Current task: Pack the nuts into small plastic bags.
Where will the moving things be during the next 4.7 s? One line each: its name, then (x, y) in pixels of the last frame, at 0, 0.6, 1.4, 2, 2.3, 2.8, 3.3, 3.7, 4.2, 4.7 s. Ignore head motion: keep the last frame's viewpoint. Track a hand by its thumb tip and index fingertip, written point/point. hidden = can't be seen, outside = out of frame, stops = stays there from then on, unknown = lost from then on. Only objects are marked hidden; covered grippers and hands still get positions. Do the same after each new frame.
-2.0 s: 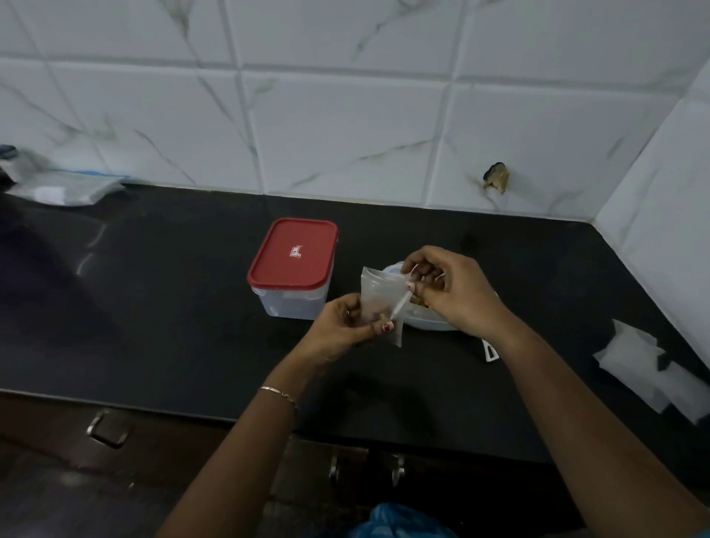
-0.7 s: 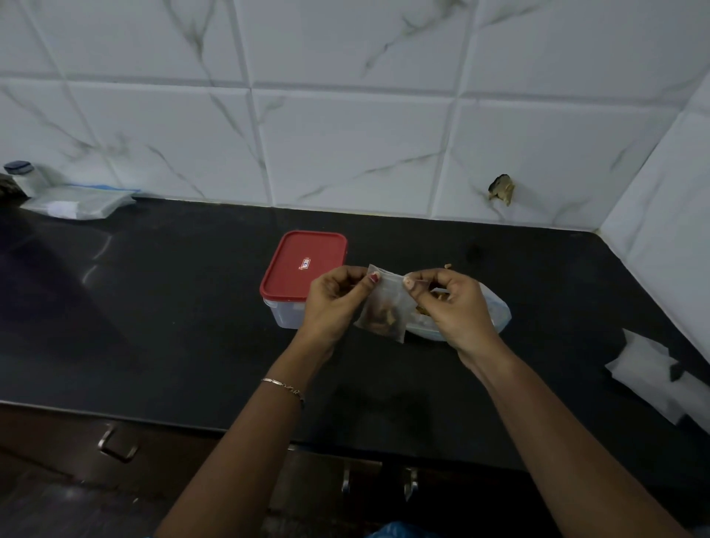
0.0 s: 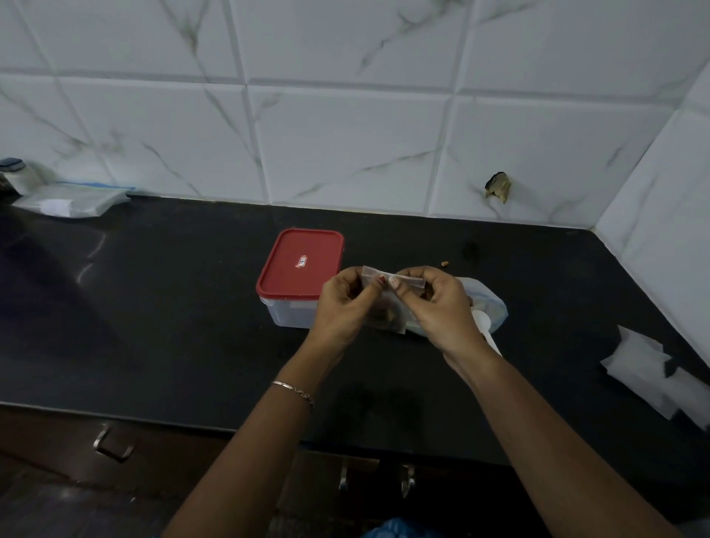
small clear zip bag: (387, 300) (364, 320) (309, 353) (303, 359) stops
small clear zip bag: (689, 396) (689, 396) (689, 396) (689, 396) (689, 396) (689, 396) (699, 396) outside (573, 317) (481, 306)
left hand: (380, 279)/(387, 280) (352, 298)/(357, 297) (297, 329)/(303, 331) (299, 325)/(287, 308) (388, 310)/(391, 297) (569, 365)/(579, 346) (600, 376)/(608, 362) (632, 347)/(629, 332) (545, 311)/(554, 313) (468, 308)/(472, 310)
right hand: (394, 277)/(391, 276) (364, 296)/(373, 300) (313, 325)/(329, 332) (350, 332)/(344, 330) (434, 325)/(430, 324) (652, 401)/(658, 384) (696, 418)/(706, 407) outside (605, 329)/(603, 325) (480, 317)/(481, 302)

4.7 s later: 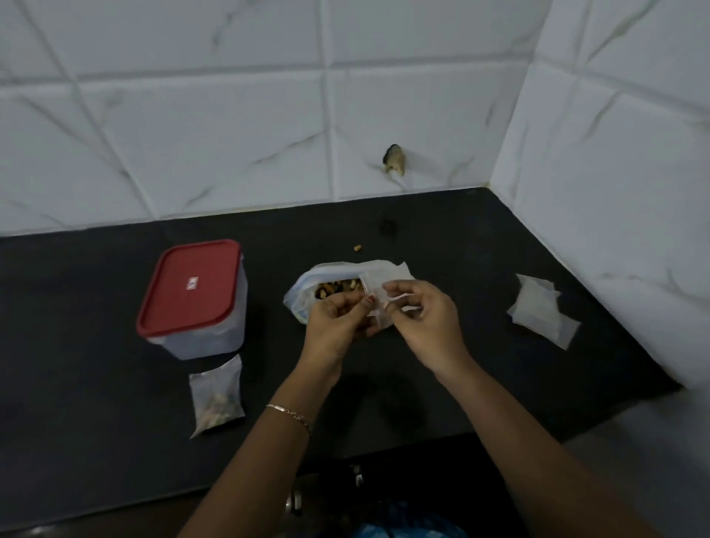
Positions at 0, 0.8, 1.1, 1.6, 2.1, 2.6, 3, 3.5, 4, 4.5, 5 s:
small clear zip bag: (386, 291) (340, 317) (334, 324) (321, 333) (315, 326) (328, 329) (333, 333) (325, 333) (318, 336) (326, 338) (334, 330)
white plastic measuring spoon: (406, 316) (406, 316) (406, 316) (406, 316) (406, 316) (406, 316) (406, 316) (407, 308) (336, 286) (335, 292) (351, 294)
left hand: (373, 297)/(378, 297) (344, 315)/(344, 316) (314, 316)/(316, 316) (310, 316)/(306, 320) (343, 354)/(316, 294) (351, 346)/(333, 302) (347, 337)/(334, 307) (341, 338)/(318, 309) (330, 340)/(322, 321) (335, 346)/(326, 322) (339, 339)/(324, 307)
right hand: (386, 302)/(385, 287) (350, 306)/(345, 310) (350, 311)/(349, 313) (342, 321)/(325, 324) (334, 336)/(320, 315) (336, 332)/(334, 322) (417, 325)/(424, 317) (416, 326)/(420, 329) (366, 297)/(348, 276) (363, 293)/(338, 282) (368, 291)/(350, 287)

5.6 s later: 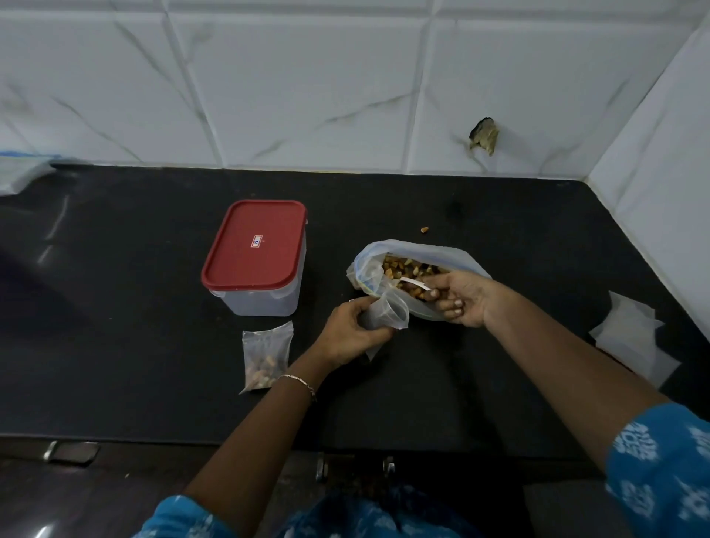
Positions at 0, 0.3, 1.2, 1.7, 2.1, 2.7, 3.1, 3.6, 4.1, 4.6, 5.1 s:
small clear zip bag: (386, 316) (374, 308) (370, 305) (370, 311) (372, 314) (381, 308) (395, 309) (404, 325) (401, 330) (399, 328) (400, 317)
white plastic measuring spoon: (410, 282) (410, 281) (396, 296) (380, 297) (442, 282) (451, 291) (447, 299) (436, 303) (422, 297) (423, 289) (433, 281)
left hand: (391, 330)/(390, 303) (384, 318)/(376, 293) (390, 309)/(372, 287) (387, 313)/(373, 291) (386, 320)/(378, 300) (391, 313)/(388, 296) (405, 314)/(404, 297) (409, 332)/(412, 305) (410, 337)/(416, 308) (405, 333)/(405, 313) (409, 320)/(397, 294)
right hand: (423, 282)/(424, 291) (429, 286)/(424, 290) (420, 295)/(401, 289) (418, 309)/(400, 294) (468, 287)/(459, 275) (469, 290)/(459, 280) (465, 309)/(453, 294) (449, 307)/(437, 298) (431, 300)/(419, 289) (436, 299)/(426, 295) (456, 298)/(443, 291)

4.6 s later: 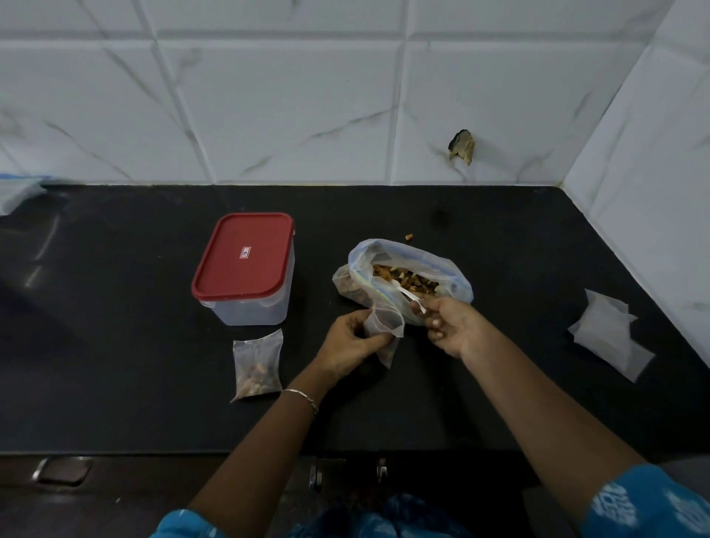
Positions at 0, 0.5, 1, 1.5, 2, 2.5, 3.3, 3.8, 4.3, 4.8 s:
small clear zip bag: (385, 332) (386, 321) (382, 323) (381, 324) (380, 322) (382, 320) (380, 322) (366, 321) (341, 301) (334, 291)
white plastic measuring spoon: (407, 293) (416, 285) (420, 305) (395, 317) (390, 317) (401, 309) (446, 309) (445, 325) stops
left hand: (391, 336)/(390, 317) (394, 322)/(383, 299) (387, 321)/(380, 297) (396, 328)/(381, 301) (411, 324)/(391, 303) (411, 325)/(391, 295) (395, 325)/(384, 303) (380, 322)/(373, 304) (340, 298)/(339, 284) (307, 285)/(309, 279)
right hand: (420, 302)/(410, 299) (438, 300)/(426, 294) (448, 315)/(434, 307) (421, 318)/(407, 308) (426, 327)/(411, 318) (439, 327)/(426, 311) (463, 311)/(461, 307) (390, 313)/(384, 306) (360, 270)/(354, 275) (349, 265)/(347, 251)

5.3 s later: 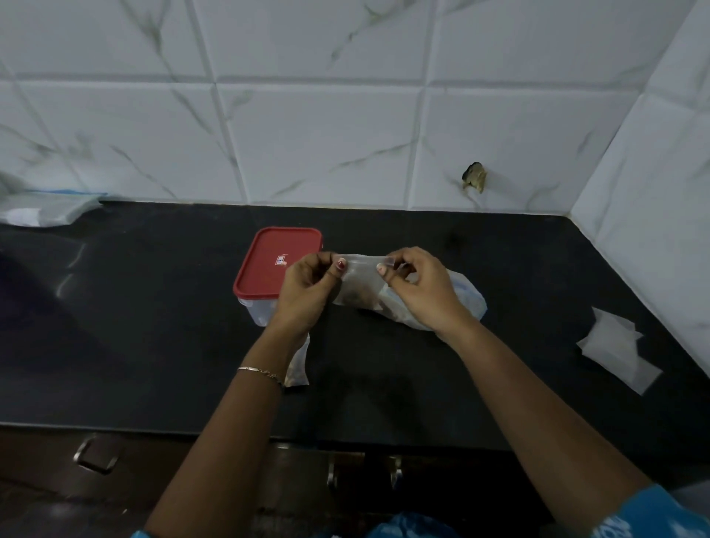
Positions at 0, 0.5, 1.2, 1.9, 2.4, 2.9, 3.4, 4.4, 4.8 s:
small clear zip bag: (363, 282) (367, 276) (389, 276) (381, 280) (349, 297) (317, 325) (313, 344) (307, 339) (307, 339)
left hand: (344, 262)/(348, 263) (342, 258)/(344, 256) (370, 260)/(374, 258) (376, 261)/(376, 261) (329, 272)/(335, 282) (291, 316)/(291, 326) (302, 334)/(289, 323) (539, 329)/(541, 315) (564, 365)/(566, 343)
right hand: (379, 267)/(381, 262) (388, 251)/(388, 253) (402, 252)/(403, 251) (383, 258)/(385, 257) (365, 268)/(361, 276) (304, 351)/(311, 320) (317, 365)/(329, 335) (595, 373)/(619, 345) (612, 367)/(614, 357)

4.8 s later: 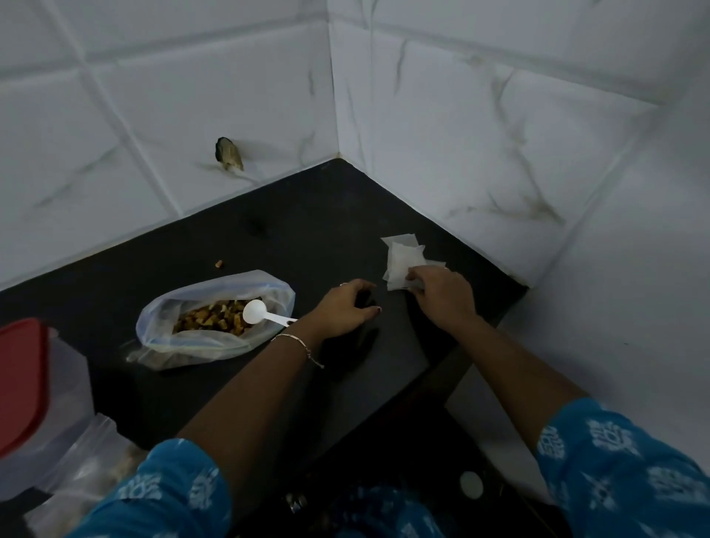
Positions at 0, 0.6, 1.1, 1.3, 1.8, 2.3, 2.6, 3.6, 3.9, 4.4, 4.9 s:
small clear zip bag: (406, 266) (383, 248) (279, 281) (227, 312) (147, 357) (134, 360) (136, 370) (171, 367) (184, 364) (189, 369) (197, 377)
white plastic measuring spoon: (268, 316) (268, 316) (268, 316) hidden hidden hidden hidden (264, 320) (268, 319) (202, 307) (206, 314)
left hand: (378, 307)/(374, 283) (377, 265)/(375, 250) (269, 285)/(273, 289) (214, 315)/(219, 329) (120, 356)/(129, 370) (100, 369)/(106, 383) (101, 387)/(103, 378) (196, 367)/(168, 342) (206, 364)/(170, 335) (199, 378)/(174, 354) (210, 387)/(185, 355)
right hand: (412, 284)/(410, 273) (400, 247)/(402, 247) (282, 287)/(287, 270) (233, 319)/(237, 303) (173, 334)/(151, 349) (147, 345)/(156, 354) (156, 348)/(145, 357) (289, 325)/(289, 312) (287, 327)/(289, 317) (232, 307)/(217, 299) (226, 306)/(209, 303)

